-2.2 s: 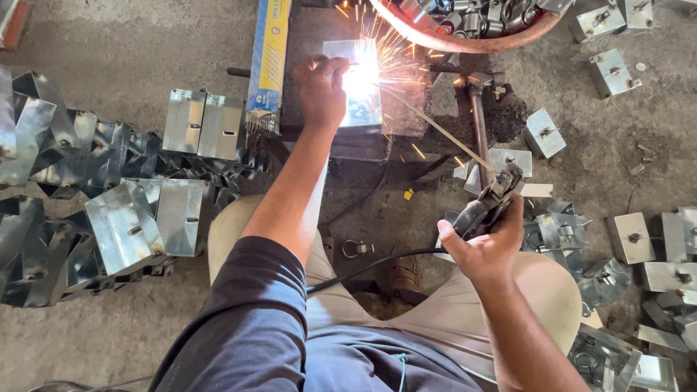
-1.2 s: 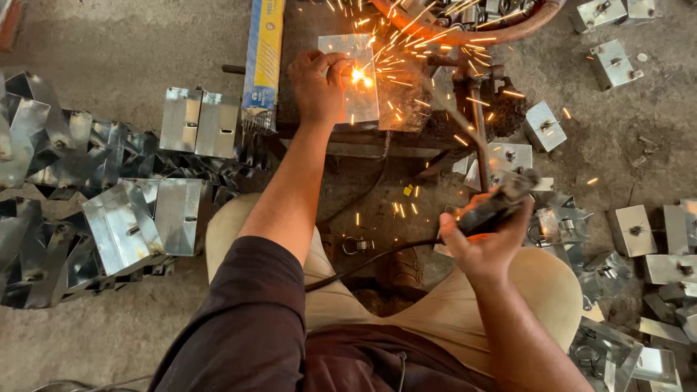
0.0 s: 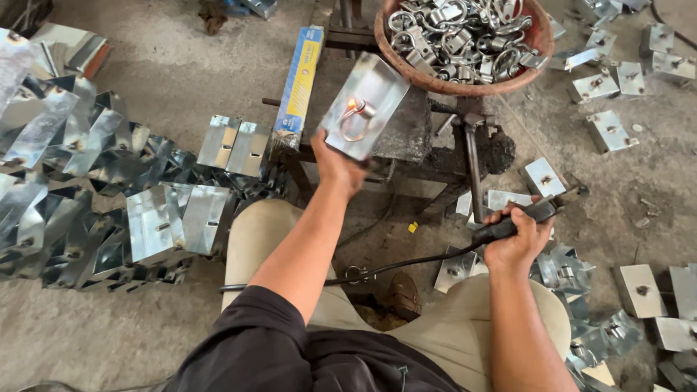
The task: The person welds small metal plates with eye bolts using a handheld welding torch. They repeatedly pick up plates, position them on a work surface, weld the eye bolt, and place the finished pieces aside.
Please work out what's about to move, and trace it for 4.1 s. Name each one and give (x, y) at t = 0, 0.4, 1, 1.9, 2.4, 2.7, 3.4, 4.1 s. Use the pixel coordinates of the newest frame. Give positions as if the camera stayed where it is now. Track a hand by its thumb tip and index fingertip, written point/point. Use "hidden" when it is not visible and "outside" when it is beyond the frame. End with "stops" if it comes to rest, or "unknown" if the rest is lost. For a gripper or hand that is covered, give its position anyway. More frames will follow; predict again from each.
black welding electrode holder: (523, 218) (524, 221) (512, 210) (510, 206) (509, 206) (507, 206) (509, 209) (312, 224)
slotted metal box plate: (364, 107) (371, 104) (376, 126) (381, 121) (379, 120) (378, 120) stops
left hand: (323, 130)/(350, 125) (335, 124)/(366, 131) (335, 157)/(336, 105) (338, 149)/(340, 96) (339, 151)/(340, 96) (338, 151)/(339, 96) (384, 187)/(376, 161) unknown
right hand: (517, 215)/(536, 199) (512, 221)/(539, 198) (484, 213)/(514, 192) (485, 211)/(505, 191) (488, 210)/(504, 190) (488, 209)/(503, 190) (508, 206)/(528, 183) (302, 246)/(316, 201)

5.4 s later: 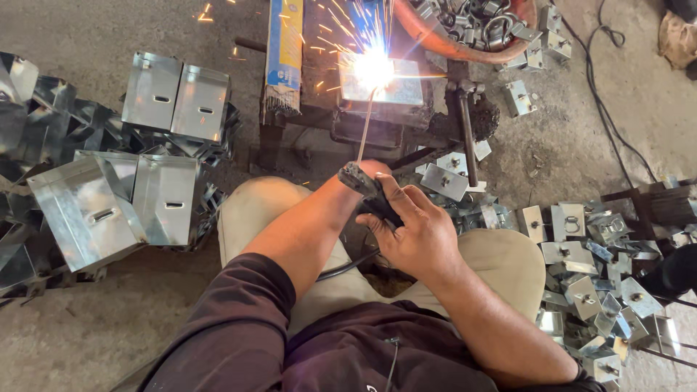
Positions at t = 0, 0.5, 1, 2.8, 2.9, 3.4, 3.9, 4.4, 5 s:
black welding electrode holder: (371, 193) (370, 192) (374, 192) (460, 280) (455, 278) (474, 281) (504, 287) stops
slotted metal box plate: (380, 83) (380, 83) (380, 83) (359, 75) (343, 85) (632, 239) (591, 251) hidden hidden
slotted metal box plate: (87, 212) (87, 212) (87, 212) hidden hidden hidden hidden (96, 180) (104, 170)
thin dark metal rod: hidden hidden hidden hidden hidden hidden hidden (479, 176) (411, 181)
right hand: (359, 220)/(381, 171) (358, 221)/(380, 169) (360, 217)/(386, 166) (469, 276)/(454, 282) (468, 273)/(457, 284) (491, 282)/(485, 288) (549, 262)/(542, 268) (507, 148)/(509, 156) (447, 148)/(448, 153)

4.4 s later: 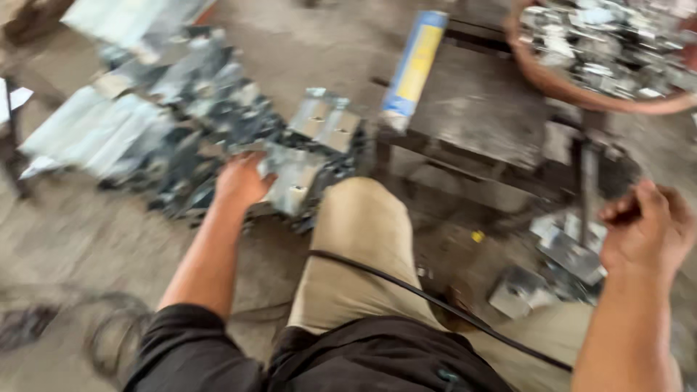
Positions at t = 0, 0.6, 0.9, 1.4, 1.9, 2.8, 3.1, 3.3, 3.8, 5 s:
slotted metal box plate: (261, 169) (269, 166) (370, 142) (452, 150) (463, 160) stops
thin dark metal rod: (594, 221) (507, 216) (515, 224) (521, 214) (482, 199) (496, 199) (500, 199) (503, 199) (507, 193) hidden
left hand: (274, 178)/(263, 155) (273, 171)/(266, 179) (346, 136)/(349, 138) (458, 178)/(443, 178) (563, 112)/(544, 105) (582, 72)/(581, 33) (566, 73)/(570, 47) (560, 89)/(565, 73) (589, 79)/(574, 70) (560, 53)/(564, 34)
right hand: (639, 192)/(642, 201) (557, 185)/(558, 192) (548, 193)/(544, 201) (528, 192)/(525, 198) (489, 192)/(487, 193) (513, 192)/(507, 193) (516, 192)/(511, 194) (520, 192)/(513, 194) (525, 193)/(518, 194) (530, 191)/(524, 194)

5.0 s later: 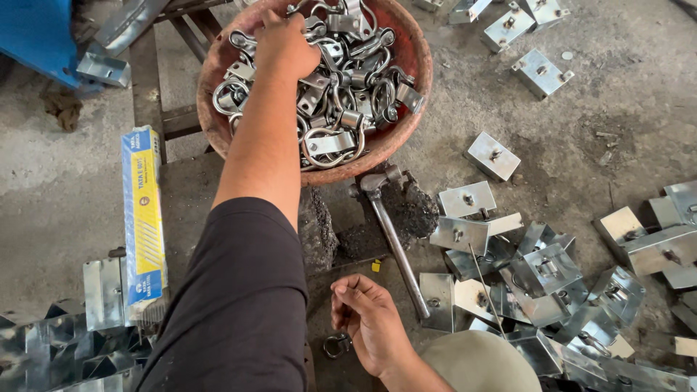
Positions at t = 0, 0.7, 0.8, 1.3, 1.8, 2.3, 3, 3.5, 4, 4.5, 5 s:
slotted metal box plate: (245, 308) (245, 308) (245, 308) (245, 308) (245, 308) (245, 308) (256, 286) (258, 283) (262, 277) (265, 262) (253, 289)
steel-handled hammer: (393, 242) (393, 242) (393, 242) (393, 242) (393, 242) (393, 242) (368, 231) outside outside outside (298, 346)
steel eye ring fitting: hidden hidden hidden (268, 106) (314, 263) (283, 289) (230, 267) (232, 265) (245, 260) (247, 250) (232, 281)
thin dark metal rod: hidden hidden hidden hidden (341, 285) (340, 268) hidden hidden hidden hidden hidden
left hand: (310, 50)/(299, 25) (324, 127)/(322, 105) (328, 140)/(322, 113) (294, 99)/(276, 92) (329, 247)/(319, 239) (243, 310)/(256, 291) (220, 246)/(215, 236) (225, 251)/(217, 233) (235, 243)/(233, 229) (236, 236)/(234, 221) (211, 259)/(196, 254)
right hand: (342, 286)/(339, 290) (345, 287)/(340, 290) (344, 288)/(340, 290) (348, 279)/(343, 282) (328, 296)/(319, 284) (360, 260)/(363, 248) (383, 267)/(395, 257) outside outside/(392, 369) outside (399, 319)/(413, 289)

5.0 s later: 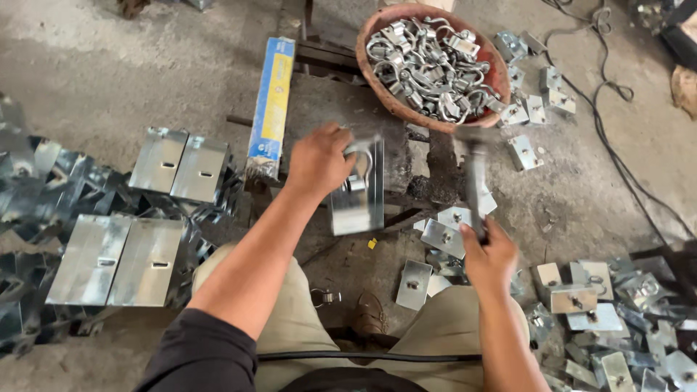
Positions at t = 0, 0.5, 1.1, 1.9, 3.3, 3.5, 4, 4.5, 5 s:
black welding electrode holder: (525, 340) (525, 340) (517, 304) (499, 228) (463, 219) (459, 218) (466, 218) (465, 216) (462, 214)
slotted metal box plate: (357, 186) (339, 136) (331, 135) stops
steel-handled hammer: (476, 180) (445, 184) (436, 184) stops
steel eye ring fitting: (356, 170) (343, 128) (334, 126) (335, 126) hidden hidden (333, 123) stops
left hand: (351, 148)/(345, 139) (341, 174)/(339, 156) (337, 125)/(332, 118) (329, 121)/(329, 115) stops
right hand: (466, 230)/(476, 216) (443, 222)/(454, 206) (503, 326)/(484, 329) (480, 233)/(488, 218) (424, 241)/(444, 217) (420, 241)/(443, 218) (425, 239)/(447, 220) (426, 236)/(443, 217) (422, 238)/(440, 217)

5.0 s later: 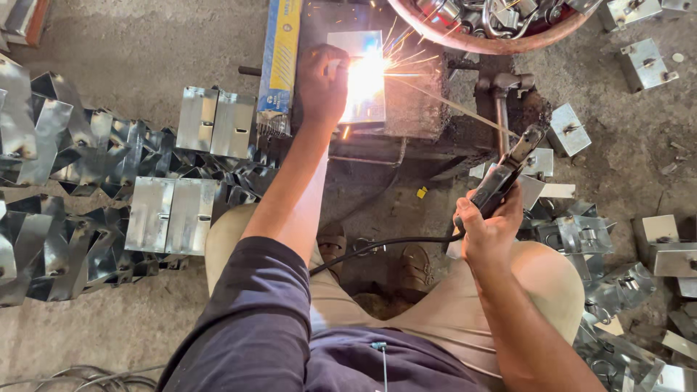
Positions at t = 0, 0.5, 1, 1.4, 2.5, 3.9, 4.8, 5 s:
black welding electrode holder: (499, 179) (538, 185) (545, 190) (564, 196) (534, 199) (533, 192) (341, 268) (333, 259)
slotted metal box plate: (357, 77) (360, 83) (352, 91) (386, 110) (402, 102) (399, 95) (363, 118) (363, 118)
steel eye ring fitting: (358, 70) (359, 73) (350, 68) (383, 79) hidden hidden (349, 134) hidden
left hand: (346, 61)/(343, 60) (339, 61)/(328, 52) (385, 121)/(323, 94) (323, 136)/(384, 132) (342, 141)/(338, 68) (343, 132)/(340, 58) unknown
right hand: (462, 202)/(491, 173) (505, 201)/(534, 171) (518, 205)/(544, 177) (537, 207)/(561, 182) (507, 207)/(534, 188) (510, 198)/(532, 176) (341, 288)/(348, 250) (332, 279)/(334, 240)

